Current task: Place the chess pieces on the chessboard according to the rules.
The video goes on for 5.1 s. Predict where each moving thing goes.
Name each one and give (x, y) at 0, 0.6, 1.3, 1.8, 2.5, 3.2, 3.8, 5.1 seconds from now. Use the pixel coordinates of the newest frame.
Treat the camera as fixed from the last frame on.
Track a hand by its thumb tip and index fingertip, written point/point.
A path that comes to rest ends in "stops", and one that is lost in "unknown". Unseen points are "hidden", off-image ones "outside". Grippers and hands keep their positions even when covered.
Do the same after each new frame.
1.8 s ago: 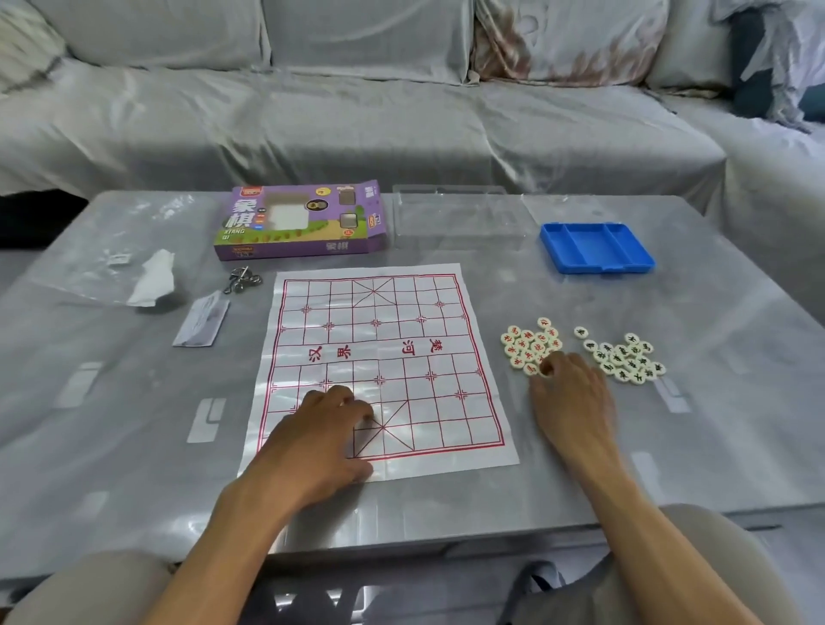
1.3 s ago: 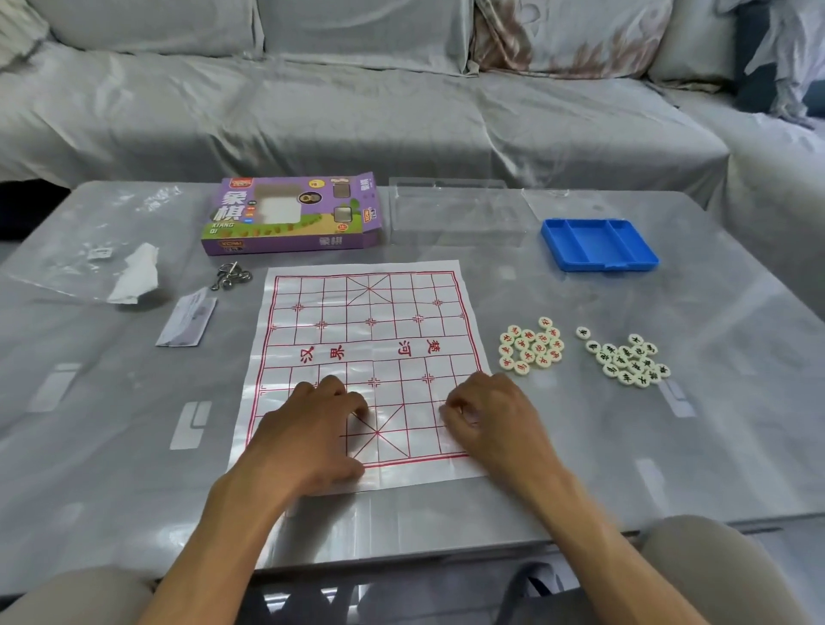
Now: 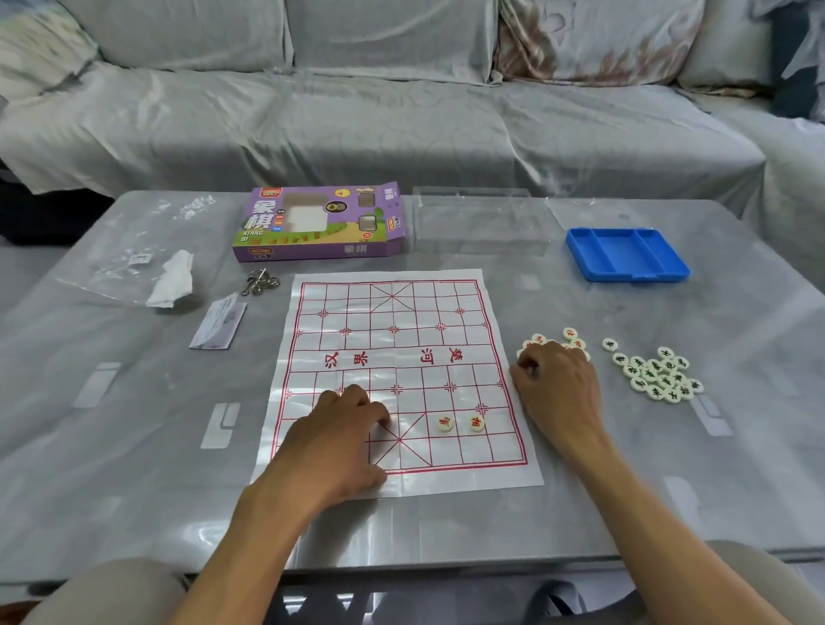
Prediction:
red-marked chess piece: hidden hidden hidden hidden (514, 357) (481, 390) stops
right hand: (522, 366)/(522, 374) (532, 353)/(526, 355) (524, 355)/(519, 354) (547, 360)/(542, 360) (495, 356)/(504, 355) (558, 374)/(550, 373) (566, 359)/(572, 361) (451, 377)/(453, 380)

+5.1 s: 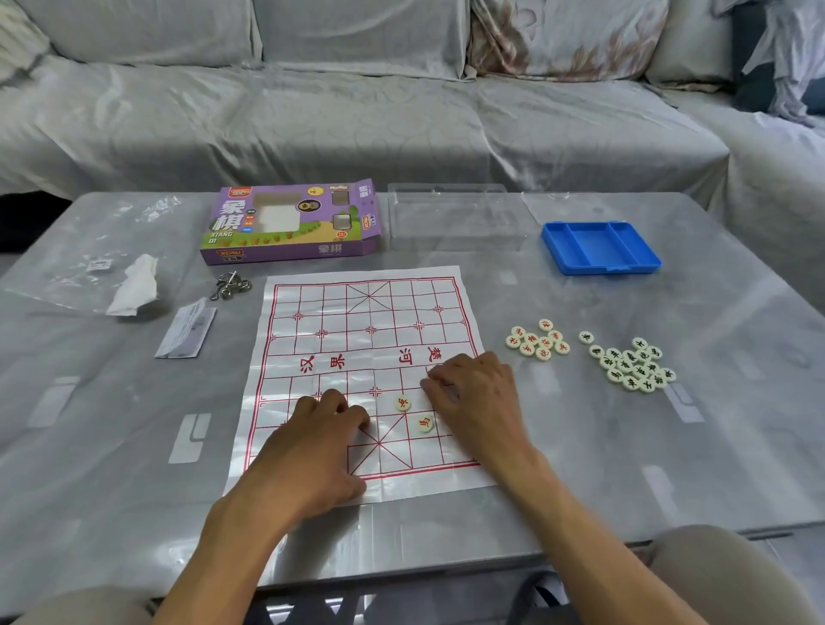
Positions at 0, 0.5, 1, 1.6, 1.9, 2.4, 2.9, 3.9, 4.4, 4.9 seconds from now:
red-marked chess piece: hidden hidden hidden hidden hidden hidden (516, 340) (472, 375) stops
red-marked chess piece: hidden hidden hidden hidden hidden hidden hidden hidden (503, 356) (483, 397)
right hand: (431, 376)/(433, 379) (437, 407)/(431, 386) (536, 354)/(541, 359) (427, 385)/(436, 386) (532, 335)/(532, 331) (536, 337)/(541, 344) (510, 334)/(516, 337) (493, 329)/(495, 335) (490, 357)/(499, 359) (514, 333)/(524, 313)

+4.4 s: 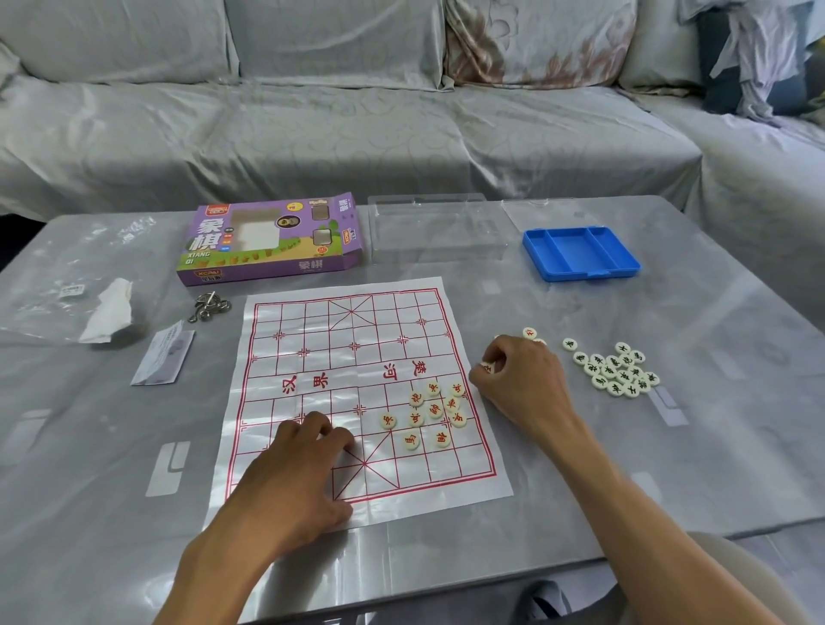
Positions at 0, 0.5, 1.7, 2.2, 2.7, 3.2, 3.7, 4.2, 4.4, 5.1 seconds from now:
red-marked chess piece: (487, 367) (468, 411) stops
red-marked chess piece: hidden hidden hidden (484, 337) (386, 441) stops
red-marked chess piece: hidden hidden hidden hidden (524, 332) (511, 358) (422, 447) stops
red-marked chess piece: hidden hidden hidden hidden hidden (505, 346) (505, 346) (505, 346) (499, 351) (470, 432)
right hand: (474, 370)/(484, 372) (498, 344)/(507, 323) (487, 321)/(487, 323) (472, 346)/(484, 351) (505, 333)/(512, 331) (509, 361)/(511, 357) (412, 451)/(411, 429) (502, 353)/(505, 343) (494, 357)/(501, 356) (461, 411)/(486, 418)

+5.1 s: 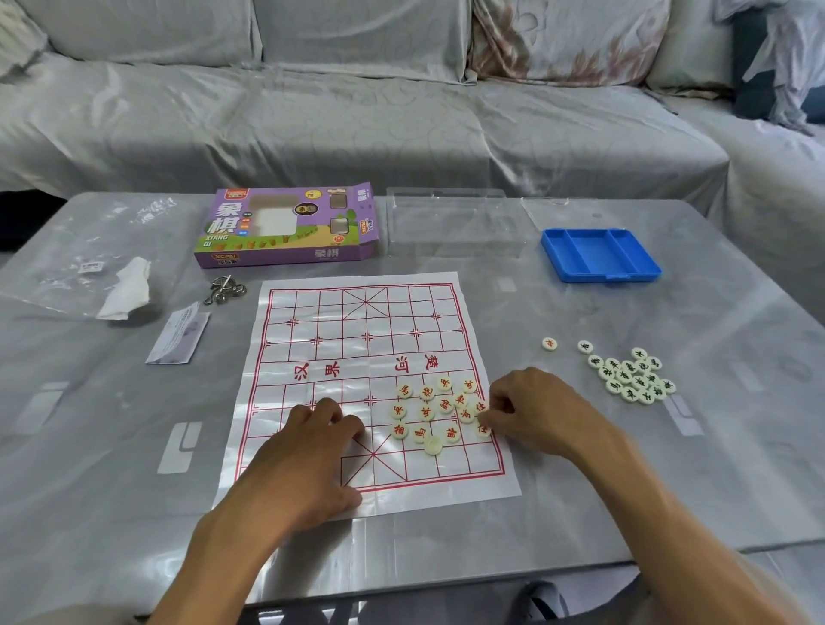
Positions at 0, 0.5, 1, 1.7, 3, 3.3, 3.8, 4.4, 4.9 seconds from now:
red-marked chess piece: (433, 445) (434, 438) (452, 447) stops
red-marked chess piece: (483, 429) (490, 434) (497, 439) stops
red-marked chess piece: (549, 343) (549, 343) (548, 343) hidden (464, 467) stops
black-marked chess piece: (585, 347) (585, 347) (585, 347) (585, 347) (483, 345) (466, 346) stops
black-marked chess piece: hidden hidden hidden hidden hidden hidden (577, 369) (405, 330) (405, 330)
left hand: (370, 479)/(376, 422) (370, 480)/(377, 421) (369, 484)/(377, 423) (368, 495)/(376, 428) (422, 457)/(405, 391) stops
right hand: (473, 408)/(497, 416) (427, 435)/(439, 440) (546, 354)/(540, 332) (447, 437)/(461, 427) (467, 337)/(476, 344) (581, 363)/(574, 358) (578, 371)/(577, 366) (438, 329)/(438, 329) (583, 371)/(586, 363)

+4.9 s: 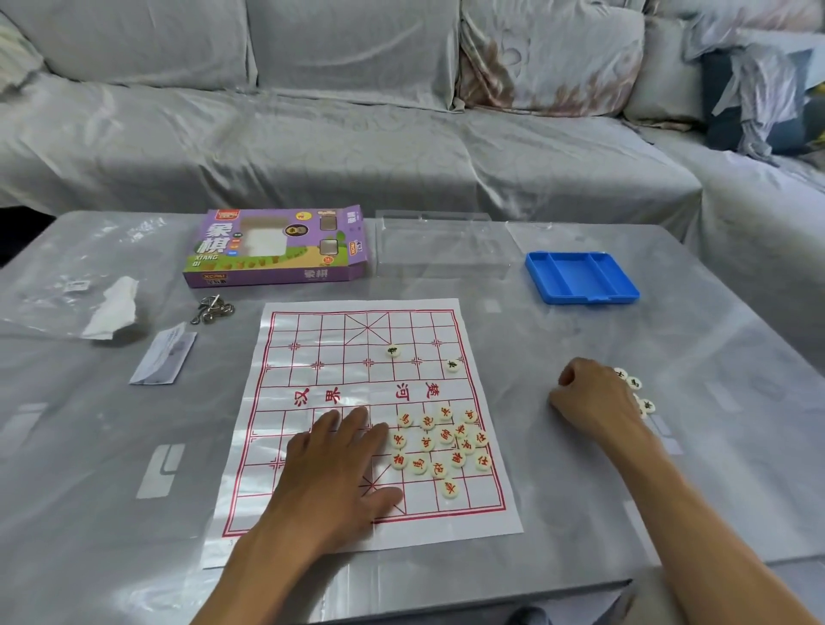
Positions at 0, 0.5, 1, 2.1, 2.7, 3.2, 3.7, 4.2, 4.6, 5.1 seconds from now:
black-marked chess piece: hidden (560, 394) (533, 398) (399, 366) stops
black-marked chess piece: hidden hidden hidden hidden (545, 388) (420, 360) stops
black-marked chess piece: hidden hidden hidden hidden hidden hidden hidden (505, 356) (437, 352) (437, 352)
right hand: (566, 391)/(569, 383) (561, 396)/(562, 399) (522, 406)/(528, 389) (454, 346)/(451, 343) (538, 392)/(538, 382) (471, 352)/(470, 353) (585, 409)/(589, 411) (491, 354)/(499, 353) (510, 349)/(506, 345) (559, 364)/(554, 366)

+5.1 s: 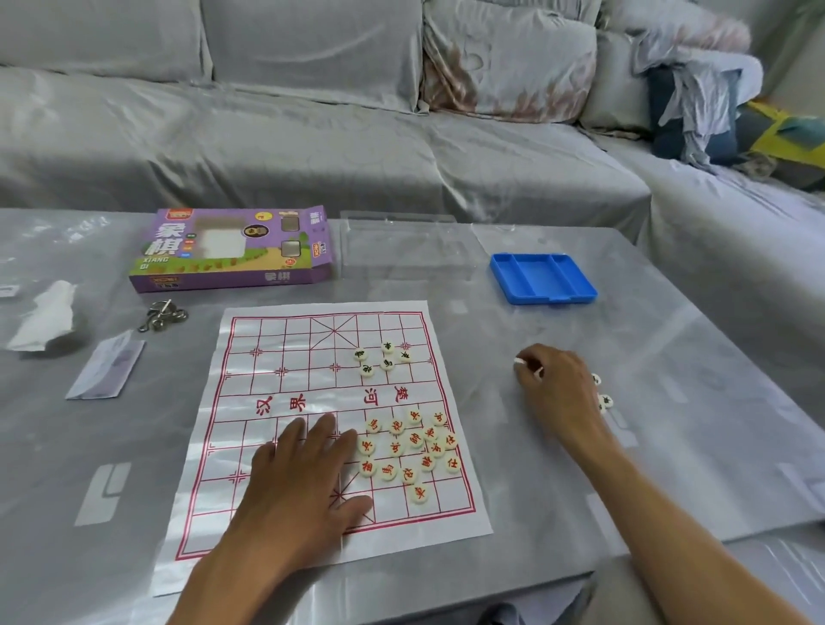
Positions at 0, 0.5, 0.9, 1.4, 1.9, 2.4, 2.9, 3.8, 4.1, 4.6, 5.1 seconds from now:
black-marked chess piece: (521, 362) (404, 378) stops
black-marked chess piece: hidden hidden hidden (535, 387) (419, 371) stops
black-marked chess piece: hidden hidden hidden hidden hidden (543, 395) (367, 334) stops
black-marked chess piece: hidden hidden hidden hidden (543, 378) (543, 378) (543, 378) (439, 350) (420, 345) (421, 354) (421, 354)
left hand: (378, 498)/(364, 430) (371, 497)/(361, 430) (374, 490)/(363, 423) (376, 494)/(362, 425) (375, 489)/(359, 419) stops
right hand: (523, 363)/(518, 365) (408, 376)/(402, 355) (567, 396)/(545, 385) (541, 387)/(532, 382) (468, 350)/(475, 357) (541, 392)/(543, 389) (368, 326)/(374, 335) (506, 374)/(501, 371) (417, 340)/(422, 346) (572, 390)/(558, 375) (488, 363)/(491, 356)

